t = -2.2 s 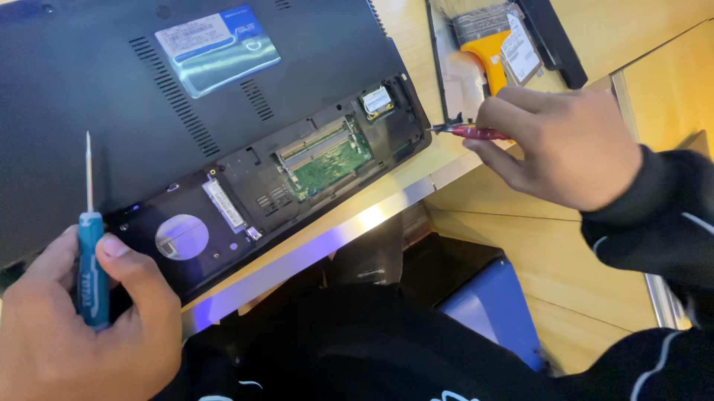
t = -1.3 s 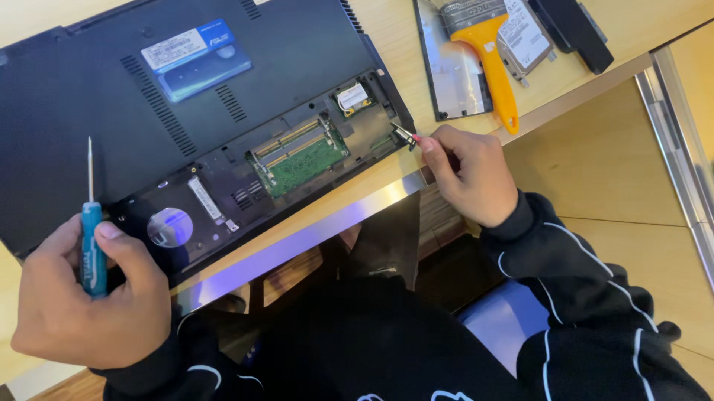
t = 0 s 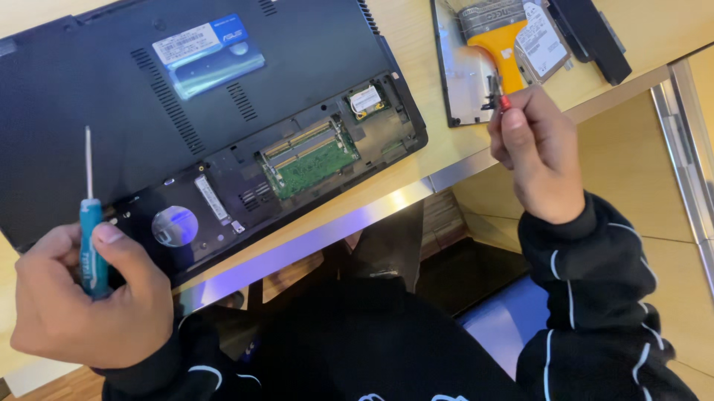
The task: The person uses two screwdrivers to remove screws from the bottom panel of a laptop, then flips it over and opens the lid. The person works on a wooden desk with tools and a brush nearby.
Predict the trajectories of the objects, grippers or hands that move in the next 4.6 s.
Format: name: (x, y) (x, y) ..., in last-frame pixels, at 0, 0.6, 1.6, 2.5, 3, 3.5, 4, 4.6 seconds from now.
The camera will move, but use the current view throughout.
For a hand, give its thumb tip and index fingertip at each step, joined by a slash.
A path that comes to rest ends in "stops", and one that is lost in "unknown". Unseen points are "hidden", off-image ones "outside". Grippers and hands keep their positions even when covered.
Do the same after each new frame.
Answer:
teal-handled screwdriver: (90, 223) outside outside outside outside outside outside outside
red precision screwdriver: (504, 102) (460, 109) (253, 222) (252, 219) (252, 225) (250, 219) (260, 214) (238, 222)
black ASUS laptop: (212, 111) (206, 126) (198, 110) (182, 121) stops
small black bracket: (491, 99) (459, 83) hidden hidden hidden hidden hidden hidden
left hand: (100, 223)/(84, 241) (41, 255)/(44, 285) outside outside outside outside outside outside
right hand: (513, 112)/(499, 130) (413, 126)/(451, 121) (256, 219)/(282, 195) (246, 221)/(324, 217) (278, 209)/(256, 211) (245, 229)/(295, 213) (260, 231)/(315, 214) (236, 226)/(292, 215)

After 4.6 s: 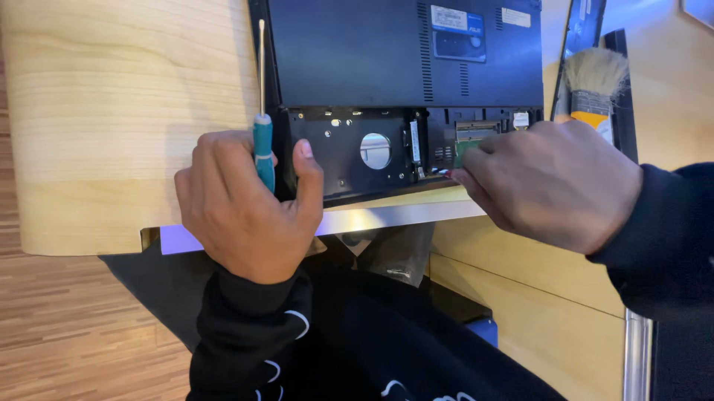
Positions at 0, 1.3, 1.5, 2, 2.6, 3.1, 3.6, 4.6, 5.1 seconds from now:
red precision screwdriver: (448, 173) (463, 170) (461, 170) (456, 170) (463, 172) (469, 173) (429, 180) (428, 186) (418, 180)
left hand: (292, 139)/(262, 157) (299, 138)/(265, 164) (300, 138)/(264, 164) (301, 136)/(267, 168) (304, 136)/(275, 159) (304, 137)/(276, 160) (311, 146)/(278, 173) stops
right hand: (458, 174)/(507, 182) (471, 169)/(473, 153) (452, 162)/(500, 170) (479, 164)/(471, 162) (454, 170)/(481, 172) (468, 176)/(493, 168) (443, 180)/(429, 173) (443, 190)/(434, 175) (437, 176)/(436, 167)

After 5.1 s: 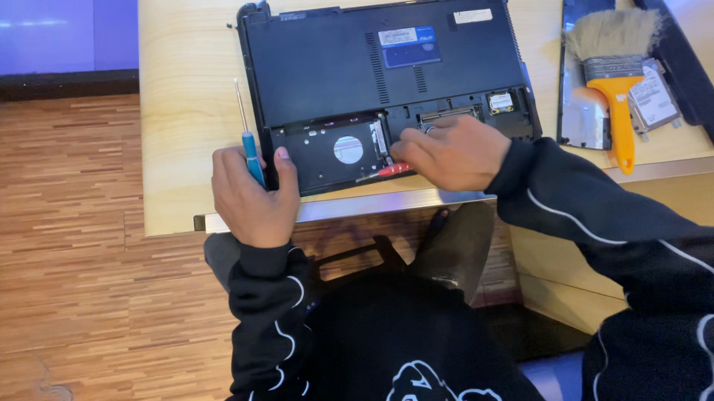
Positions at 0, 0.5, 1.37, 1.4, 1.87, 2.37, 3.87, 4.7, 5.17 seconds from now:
teal-handled screwdriver: (249, 143) (249, 143) (249, 141) (250, 142) (252, 139) (250, 139) (365, 122) (377, 145) (386, 145)
red precision screwdriver: (392, 170) (616, 36) outside outside outside hidden (544, 117) (549, 101) (513, 75)
small black bracket: (370, 177) (606, 20) outside outside outside hidden hidden (528, 96) (497, 79)
left hand: (278, 151)/(261, 171) (276, 149)/(260, 170) (274, 148)/(259, 169) (275, 148)/(258, 170) (274, 147)/(259, 165) (275, 146)/(259, 168) (405, 153)/(384, 153) (390, 118)/(384, 146) (389, 112)/(386, 135)
right hand: (408, 164)/(405, 157) (598, 58)/(591, 63) outside outside outside outside (527, 119)/(545, 114) (541, 105)/(548, 113) (527, 76)/(522, 61)

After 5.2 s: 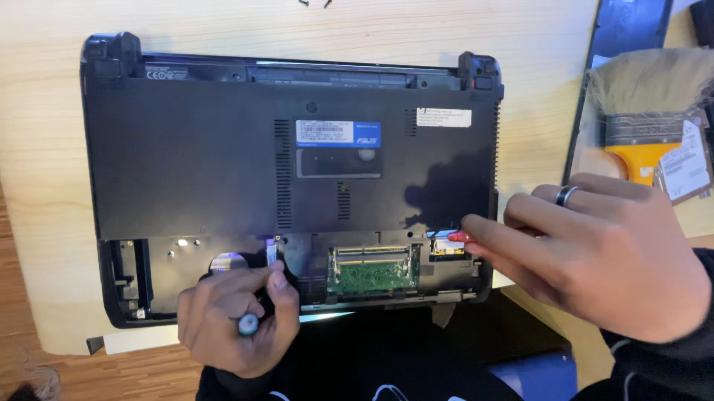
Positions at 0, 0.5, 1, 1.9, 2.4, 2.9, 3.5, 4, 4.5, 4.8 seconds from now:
teal-handled screwdriver: (248, 324) (250, 337) (253, 328) (262, 322) (259, 320) (250, 325) (294, 341) (296, 337) (506, 33) outside
red precision screwdriver: (460, 237) (452, 237) (427, 239) (425, 239) (425, 243) (424, 255) (423, 272) (413, 331) (558, 338) (614, 362)
black ASUS laptop: (296, 187) (295, 196) (296, 192) (294, 192) (297, 190) (291, 194) (281, 207) (298, 203) stops
small black bracket: (438, 234) (430, 231) (416, 232) hidden hidden hidden (389, 284) (342, 382) hidden hidden
left hand: (273, 261)/(256, 301) (281, 268)/(264, 313) (274, 265)/(260, 305) (271, 279)/(249, 307) (270, 279)/(249, 306) (255, 291)/(240, 314) (332, 354)/(289, 347) (346, 353)/(318, 342) (498, 64)/(489, 57) (528, 8)/outside
right hand: (477, 248)/(476, 223) (465, 245)/(474, 221) (461, 253)/(477, 260) (436, 260)/(469, 256) (462, 248)/(473, 268) (443, 257)/(463, 263) (431, 291)/(463, 288) (421, 357)/(435, 347) (580, 357)/(551, 349) (634, 379)/(597, 366)

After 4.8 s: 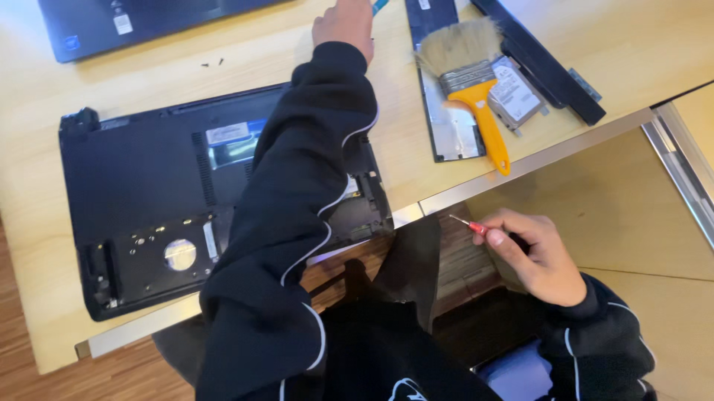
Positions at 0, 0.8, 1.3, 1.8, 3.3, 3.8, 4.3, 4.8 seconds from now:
teal-handled screwdriver: (379, 6) (89, 231) (30, 272) (25, 277) (13, 283) (9, 276) (4, 275) outside
red precision screwdriver: (477, 228) (340, 182) (318, 184) (318, 181) (309, 184) hidden hidden hidden
black ASUS laptop: (221, 195) (226, 184) (221, 189) (214, 189) (195, 187) (204, 186) stops
left hand: (365, 32)/(361, 22) (117, 229)/(110, 240) (60, 244)/(57, 269) (66, 242)/(56, 273) (50, 250)/(39, 280) stops
right hand: (488, 231)/(474, 241) (344, 186)/(357, 176) (321, 183)/(357, 182) (331, 174)/(349, 175) (317, 180)/(335, 181) (318, 180)/(331, 178) (320, 180)/(322, 182) (323, 177)/(332, 176)

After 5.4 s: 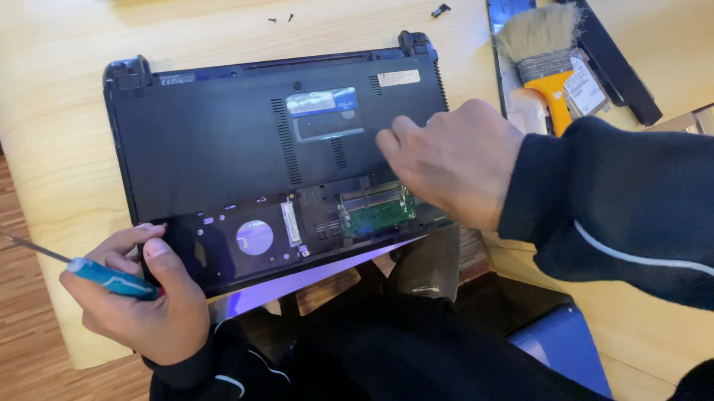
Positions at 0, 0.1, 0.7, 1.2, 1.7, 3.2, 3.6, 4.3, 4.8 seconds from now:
teal-handled screwdriver: (83, 267) (81, 268) (84, 265) (89, 264) (92, 266) (87, 263) (90, 264) (95, 263) (97, 262)
left hand: (143, 237)/(131, 274) (144, 238)/(130, 273) (142, 235)/(131, 273) (142, 236)/(132, 273) (145, 237)/(134, 274) (147, 231)/(133, 267) (148, 235)/(136, 268) (149, 235)/(137, 270) (156, 231)/(140, 258)
right hand: (412, 167)/(422, 161) (387, 190)/(435, 170) (418, 160)/(422, 167) (419, 160)/(436, 169) (429, 167)/(469, 163) (434, 163)/(433, 160) (419, 162)/(417, 176) (439, 155)/(438, 156) (409, 170)/(435, 187)

